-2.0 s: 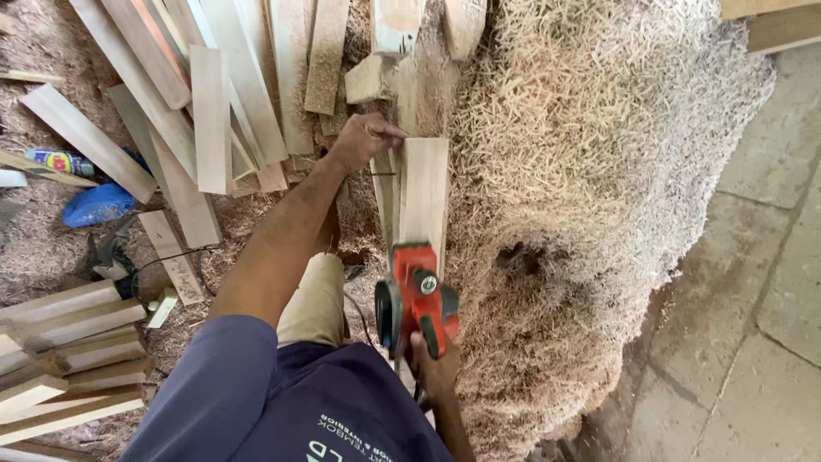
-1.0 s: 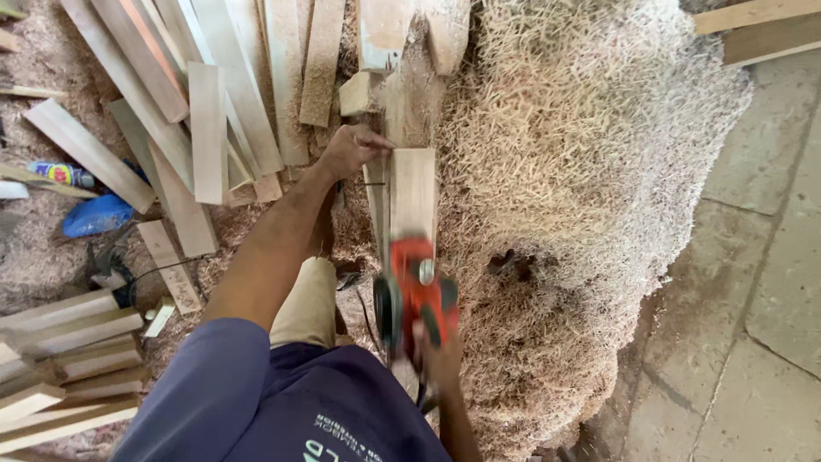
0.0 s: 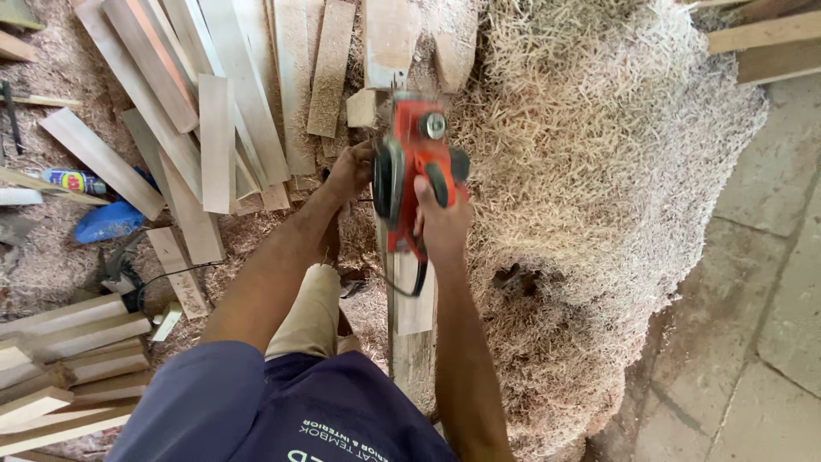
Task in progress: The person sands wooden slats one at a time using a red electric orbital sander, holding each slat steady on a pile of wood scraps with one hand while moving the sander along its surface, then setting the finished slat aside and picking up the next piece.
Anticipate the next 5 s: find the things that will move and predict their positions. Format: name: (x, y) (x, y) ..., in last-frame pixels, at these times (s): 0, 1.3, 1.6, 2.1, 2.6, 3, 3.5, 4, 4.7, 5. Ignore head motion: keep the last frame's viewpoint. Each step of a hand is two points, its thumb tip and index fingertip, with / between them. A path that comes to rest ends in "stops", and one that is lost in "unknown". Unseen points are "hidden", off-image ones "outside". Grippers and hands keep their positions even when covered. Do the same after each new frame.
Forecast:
red electric planer: (416, 167) (418, 167) (422, 308) (421, 253) (425, 215) (425, 339) (426, 204) (425, 262) (424, 262) (425, 203)
pale wooden slat: (413, 269) (416, 270) (418, 230) (418, 182) (413, 297) (407, 237) (409, 291) (409, 184) (407, 186) (411, 290)
left hand: (382, 155)/(393, 143) (383, 149)/(395, 138) (394, 169)/(398, 159) (393, 170)/(396, 159) (387, 162)/(389, 157) (380, 163)/(382, 155) stops
right hand: (419, 183)/(423, 192) (423, 191)/(427, 194) (426, 332)/(429, 326) (422, 279)/(423, 286) (427, 233)/(435, 228) (422, 369)/(420, 370) (425, 221)/(427, 224) (424, 284)/(426, 272) (422, 288)/(424, 300) (423, 220)/(424, 232)

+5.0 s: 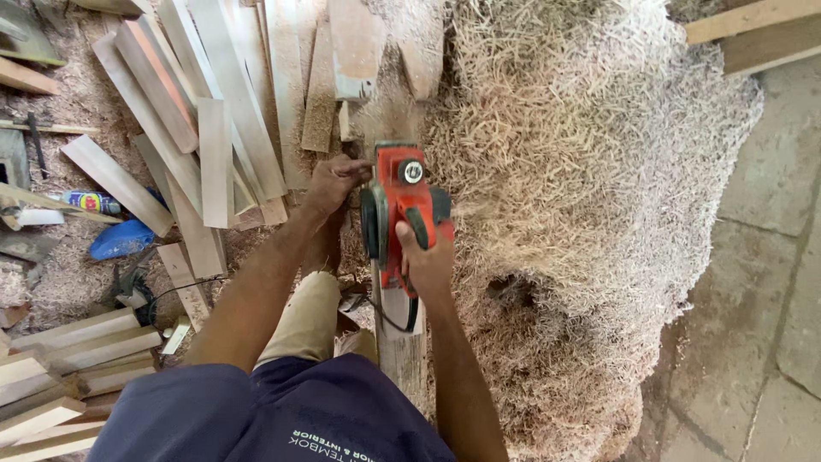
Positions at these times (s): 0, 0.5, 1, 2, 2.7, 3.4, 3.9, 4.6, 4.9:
red electric planer: (404, 210) (403, 166) (458, 381) (410, 364) (416, 380) (392, 370) (391, 320) (405, 276) (402, 366)
pale wooden slat: (400, 300) (400, 265) (401, 241) (407, 229) (390, 226) (397, 235) (401, 235) (411, 193) (411, 246)
left hand: (368, 177)/(372, 163) (360, 169)/(374, 156) (419, 239)/(367, 208) (426, 254)/(387, 218) (386, 242)/(376, 239) (371, 159)/(381, 148) (381, 167)/(385, 160) (386, 167)/(389, 161) (390, 167)/(392, 160)
right hand: (401, 227)/(405, 240) (403, 180)/(405, 190) (456, 386)/(456, 400) (406, 377)/(406, 384) (408, 393)/(413, 391) (383, 402)/(387, 395) (384, 347)/(385, 357) (407, 301)/(414, 301) (400, 400)/(402, 412)

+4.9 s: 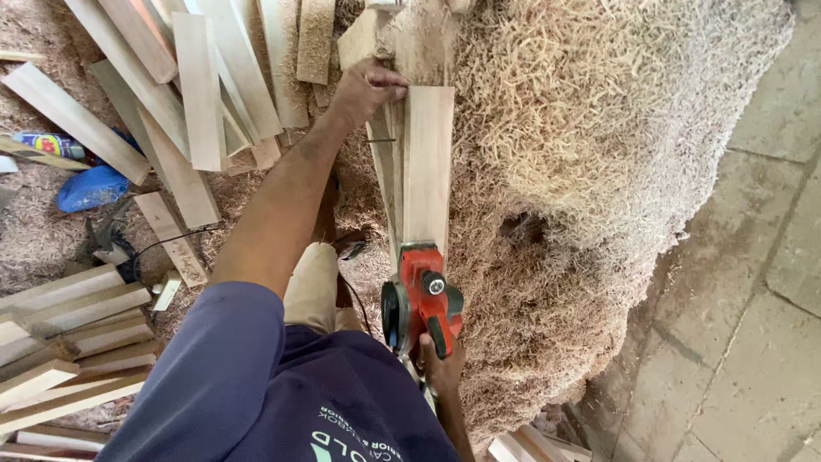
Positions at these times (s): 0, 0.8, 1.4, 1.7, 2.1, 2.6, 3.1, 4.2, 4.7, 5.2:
red electric planer: (422, 302) (427, 176) (444, 103) (430, 292) (427, 273) (429, 211) (432, 134) (436, 220) (441, 116) (430, 277)
pale wooden slat: (427, 182) (431, 101) (422, 222) (426, 180) (430, 176) (435, 126) (426, 241) (409, 134) (409, 222) (413, 173)
left hand: (405, 95)/(407, 86) (405, 97)/(406, 89) (398, 93)/(402, 86) (403, 90)/(403, 83) (403, 90)/(403, 83) (407, 90)/(407, 82) (405, 89)/(408, 78) (380, 86)/(381, 76) (373, 85)/(379, 83) (382, 85)/(382, 74)
right hand: (424, 332)/(424, 344) (435, 197)/(434, 211) (450, 124)/(452, 134) (437, 316)/(435, 323) (429, 305)/(430, 319) (439, 233)/(437, 248) (446, 147)/(447, 167) (432, 242)/(431, 257) (437, 121)/(434, 134) (428, 303)/(426, 298)

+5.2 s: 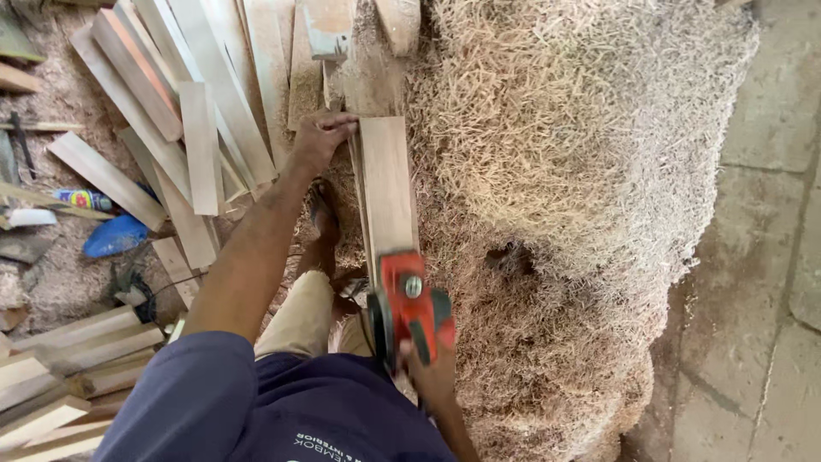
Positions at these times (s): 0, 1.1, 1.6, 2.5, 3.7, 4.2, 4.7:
red electric planer: (408, 312) (378, 115) (447, 283) (411, 321) (417, 349) (380, 336) (379, 262)
pale wooden slat: (390, 208) (398, 243) (396, 210) (397, 189) (380, 184) (384, 193) (385, 176)
left hand: (355, 128)/(356, 118) (360, 122)/(365, 122) (326, 148)/(329, 131) (410, 217)/(377, 188) (379, 192)/(363, 196) (381, 125)/(366, 74) (384, 132)/(379, 109)
right hand: (404, 339)/(406, 335) (382, 122)/(396, 127) (454, 300)/(455, 306) (407, 332)/(406, 338) (409, 374)/(414, 370) (367, 369)/(380, 358) (366, 283)/(377, 287)

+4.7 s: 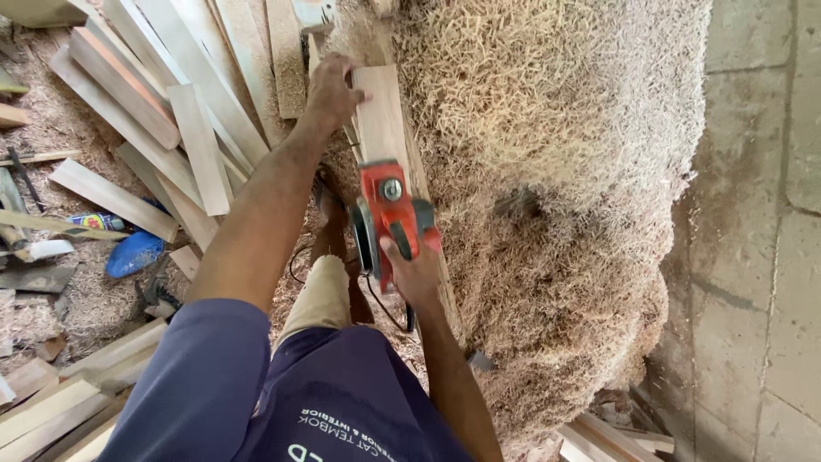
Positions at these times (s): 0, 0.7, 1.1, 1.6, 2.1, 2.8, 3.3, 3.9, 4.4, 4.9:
red electric planer: (391, 221) (414, 291) (404, 254) (392, 195) (396, 128) (407, 222) (392, 103) (417, 289) (401, 223) (377, 144)
pale wooden slat: (381, 139) (387, 163) (390, 157) (383, 117) (402, 237) (378, 144) (387, 217) (387, 168) (390, 148) (401, 240)
left hand: (373, 94)/(364, 73) (353, 77)/(354, 71) (351, 76)/(349, 63) (355, 76)/(356, 70) (353, 77)/(353, 74) (345, 73)/(343, 66) (338, 84)/(339, 79) (347, 94)/(344, 79) (349, 86)/(353, 76) (351, 84)/(358, 80)
right hand: (383, 241)/(393, 246) (412, 319)/(417, 317) (403, 281)/(407, 291) (390, 214)/(397, 229) (402, 144)/(412, 148) (405, 239)/(407, 249) (382, 113)/(388, 130) (412, 321)/(419, 322) (401, 249)/(407, 262) (380, 159)/(392, 165)

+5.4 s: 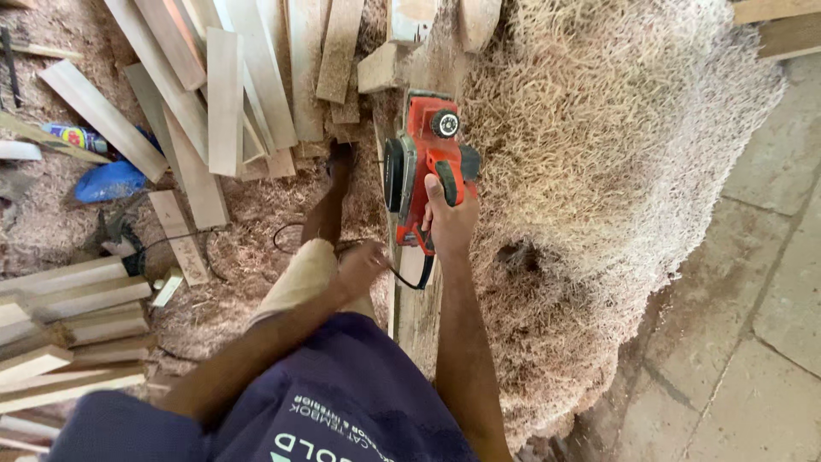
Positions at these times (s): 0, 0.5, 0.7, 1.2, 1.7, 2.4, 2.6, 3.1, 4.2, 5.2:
red electric planer: (427, 164) (434, 138) (432, 160) (442, 127) (430, 287) (435, 201) (440, 186) (445, 179) (440, 146) (443, 205)
pale wooden slat: (410, 261) (417, 239) (413, 250) (413, 229) (418, 203) (404, 286) (407, 273) (407, 269) (413, 248) (398, 287)
left hand: (394, 261)/(384, 246) (411, 257)/(393, 250) (403, 276)/(390, 268) (398, 279)/(385, 272) (395, 137)/(399, 120) (394, 143)/(398, 137) (395, 141)/(401, 138) (394, 139)/(399, 135) (388, 145)/(401, 142) (385, 149)/(389, 145)
right hand: (431, 179)/(432, 191) (440, 142)/(446, 147) (438, 166)/(443, 167) (444, 124)/(446, 130) (427, 311)/(427, 321) (429, 214)/(429, 225) (433, 195)/(432, 206) (442, 186)/(441, 189) (440, 153)/(444, 150) (432, 219)/(429, 225)

